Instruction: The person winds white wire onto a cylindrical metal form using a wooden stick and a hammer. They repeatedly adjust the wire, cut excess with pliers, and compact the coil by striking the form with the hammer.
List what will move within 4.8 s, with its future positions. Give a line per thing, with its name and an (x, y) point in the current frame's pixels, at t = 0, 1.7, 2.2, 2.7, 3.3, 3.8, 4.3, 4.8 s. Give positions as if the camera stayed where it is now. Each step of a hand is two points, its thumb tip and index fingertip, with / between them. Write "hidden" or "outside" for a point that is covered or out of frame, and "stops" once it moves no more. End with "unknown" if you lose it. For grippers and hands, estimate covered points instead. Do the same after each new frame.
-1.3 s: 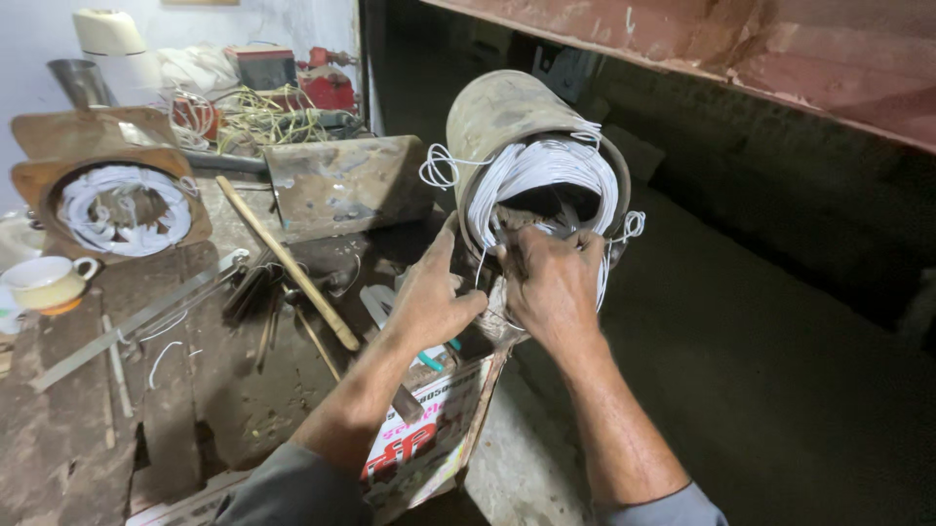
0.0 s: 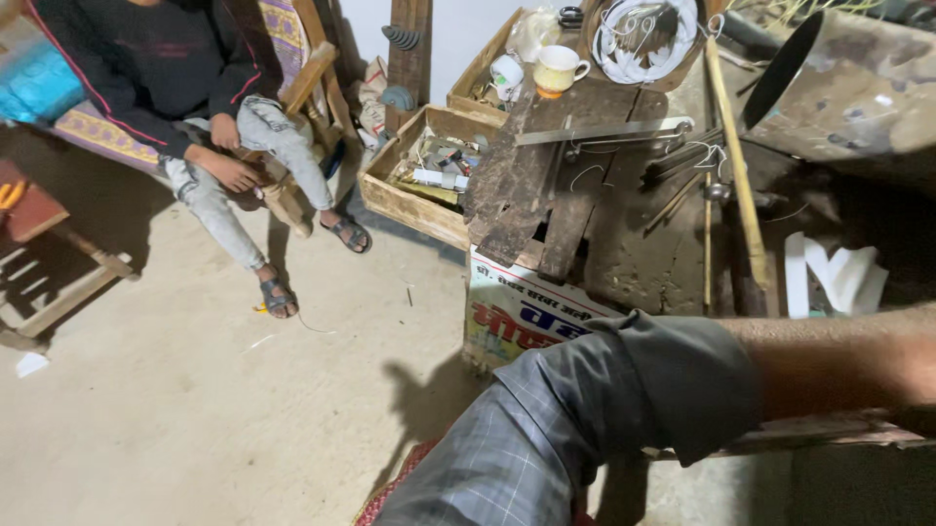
ball-peen hammer with dark wooden handle: (731, 248) (731, 248) (731, 248) (731, 248) (785, 289) (805, 311) outside outside

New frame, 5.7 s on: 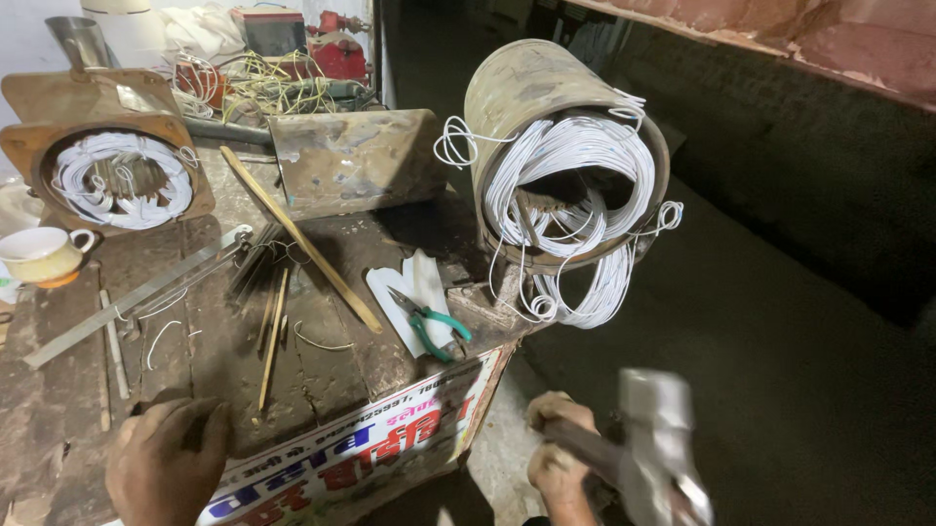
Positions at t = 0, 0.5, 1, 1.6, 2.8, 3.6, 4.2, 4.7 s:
ball-peen hammer with dark wooden handle: (614, 453) (601, 424) (609, 371) (705, 516) (603, 475) (561, 307) (554, 283) (562, 275)
left hand: (223, 406)/(211, 406) (225, 407)/(214, 405) (228, 408)/(217, 404) (587, 282)/(569, 225) (574, 298)/(585, 256) (426, 474)/(420, 467) unknown
right hand: (557, 433)/(544, 404) (556, 439)/(540, 400) (565, 424)/(540, 406) (603, 518)/(577, 506) (588, 500)/(574, 468) (553, 358)/(546, 349) (542, 336)/(538, 323) (543, 330)/(538, 320)

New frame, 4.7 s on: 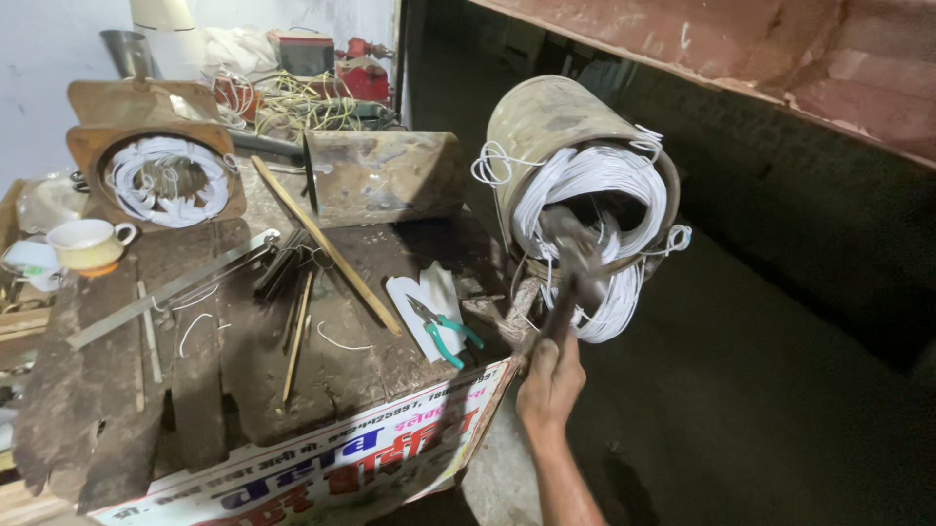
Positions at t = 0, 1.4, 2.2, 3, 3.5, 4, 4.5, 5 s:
ball-peen hammer with dark wooden handle: (567, 292) (394, 332) (392, 339) (402, 348) (406, 344) (446, 441) (580, 509) (590, 495)
short thin brown wooden stick: (290, 319) (290, 319) (290, 319) (290, 319) (290, 319) (290, 319) (329, 292) (409, 256)
right hand: (549, 341)/(543, 333) (421, 347)/(430, 315) (418, 352)/(432, 326) (405, 359)/(424, 336) (405, 358)/(424, 335) (469, 464)/(482, 443) (559, 507)/(555, 513) (575, 493)/(572, 497)

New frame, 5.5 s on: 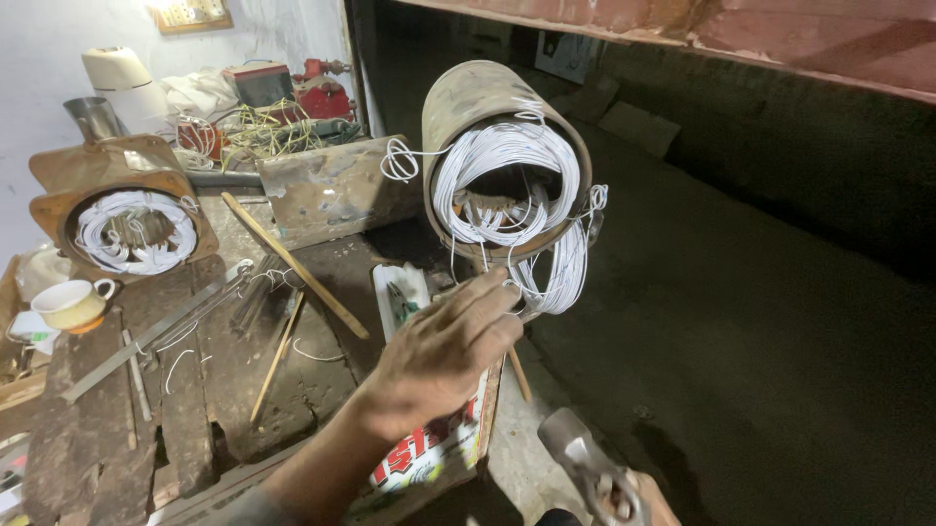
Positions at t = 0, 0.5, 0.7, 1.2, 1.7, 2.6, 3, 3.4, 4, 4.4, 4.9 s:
ball-peen hammer with dark wooden handle: (597, 479) (550, 480) (550, 469) (558, 452) (550, 415) (539, 433) (534, 383) (537, 397) (510, 437) (504, 428) (544, 384)
short thin brown wooden stick: (509, 348) (494, 311) (486, 285) (487, 275) (483, 264) (478, 265) (478, 260) (480, 262) (479, 249) (478, 253) (485, 255)
left hand: (498, 333)/(510, 319) (495, 300)/(506, 285) (488, 300)/(503, 278) (489, 298)/(508, 275) (482, 292)/(500, 273) (465, 276)/(495, 257) (471, 274)/(492, 254) (470, 271)/(493, 249) (474, 268)/(487, 253) (475, 261)/(484, 245) (474, 266)/(492, 241)
right hand: (599, 467)/(605, 463) (593, 455)/(592, 461) (582, 459)/(580, 467) (572, 443)/(582, 435) (554, 443)/(573, 413) (538, 423)/(561, 407) (529, 408)/(545, 375) (528, 413)/(545, 371) (532, 428)/(537, 428) (532, 421)/(552, 420) (541, 397)/(550, 384)

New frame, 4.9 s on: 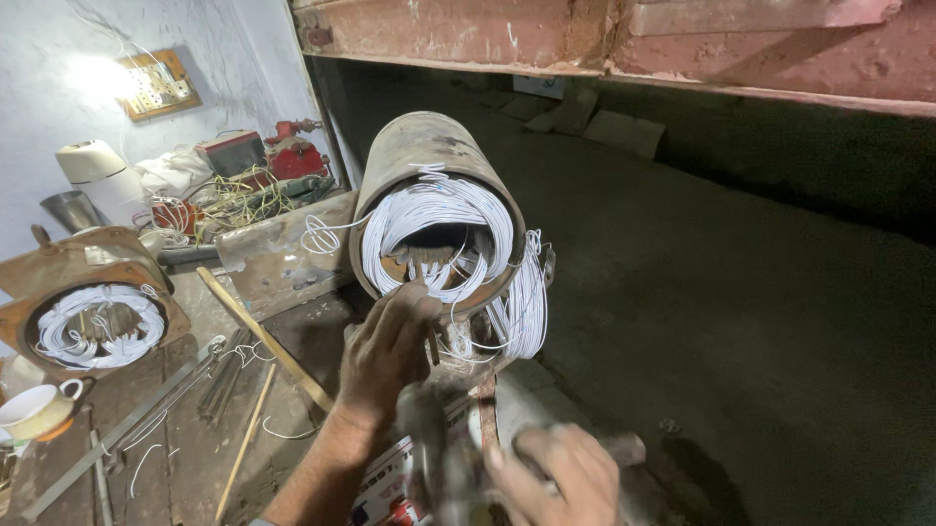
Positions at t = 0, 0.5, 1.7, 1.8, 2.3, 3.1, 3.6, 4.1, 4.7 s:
ball-peen hammer with dark wooden handle: (490, 460) (499, 432) (496, 455) (484, 482) (401, 440) (393, 413) stops
short thin brown wooden stick: (426, 319) (422, 303) (418, 316) (399, 317) (213, 409) (240, 447) stops
left hand: (422, 328)/(434, 301) (426, 323)/(435, 297) (417, 327)/(427, 307) (394, 368)/(393, 344) (224, 407)/(204, 385) (382, 286)/(376, 262) (367, 308)/(370, 279) (377, 337)/(390, 313) (459, 318)/(443, 276)
right hand: (498, 469)/(497, 458) (495, 457)/(500, 421) (499, 486)/(507, 443) (487, 524)/(488, 476) (359, 460)/(338, 433) (399, 272)/(414, 263) (399, 272)/(419, 260) (411, 265)/(436, 276) (495, 301)/(479, 257)

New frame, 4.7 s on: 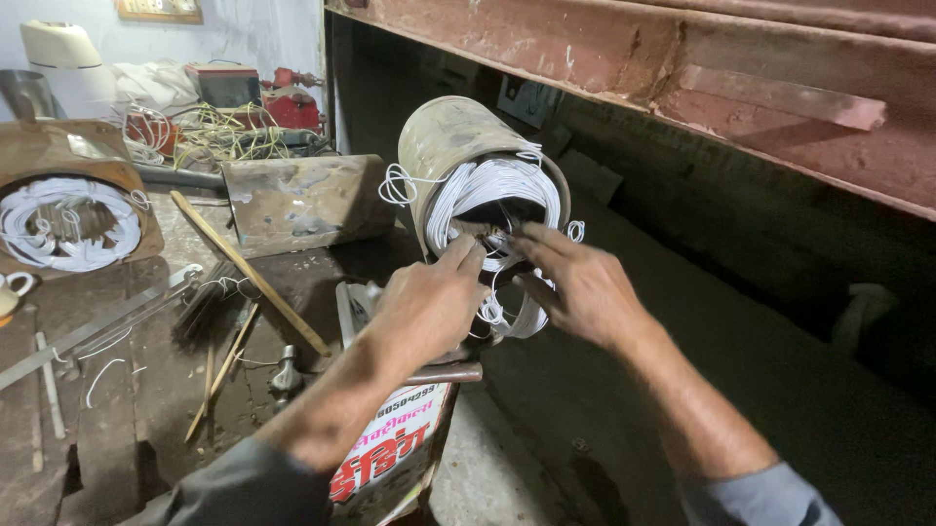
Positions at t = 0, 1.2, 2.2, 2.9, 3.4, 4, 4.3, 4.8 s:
left hand: (483, 293)/(473, 254) (507, 268)/(488, 255) (495, 275)/(486, 257) (492, 275)/(491, 258) (479, 276)/(479, 262) (475, 277)/(480, 264) (485, 268)/(487, 245) (530, 267)/(524, 228)
right hand: (519, 285)/(514, 243) (532, 270)/(531, 241) (539, 277)/(532, 246) (547, 282)/(540, 251) (508, 274)/(505, 248) (507, 271)/(508, 247) (528, 250)/(570, 218) (505, 184)/(583, 132)

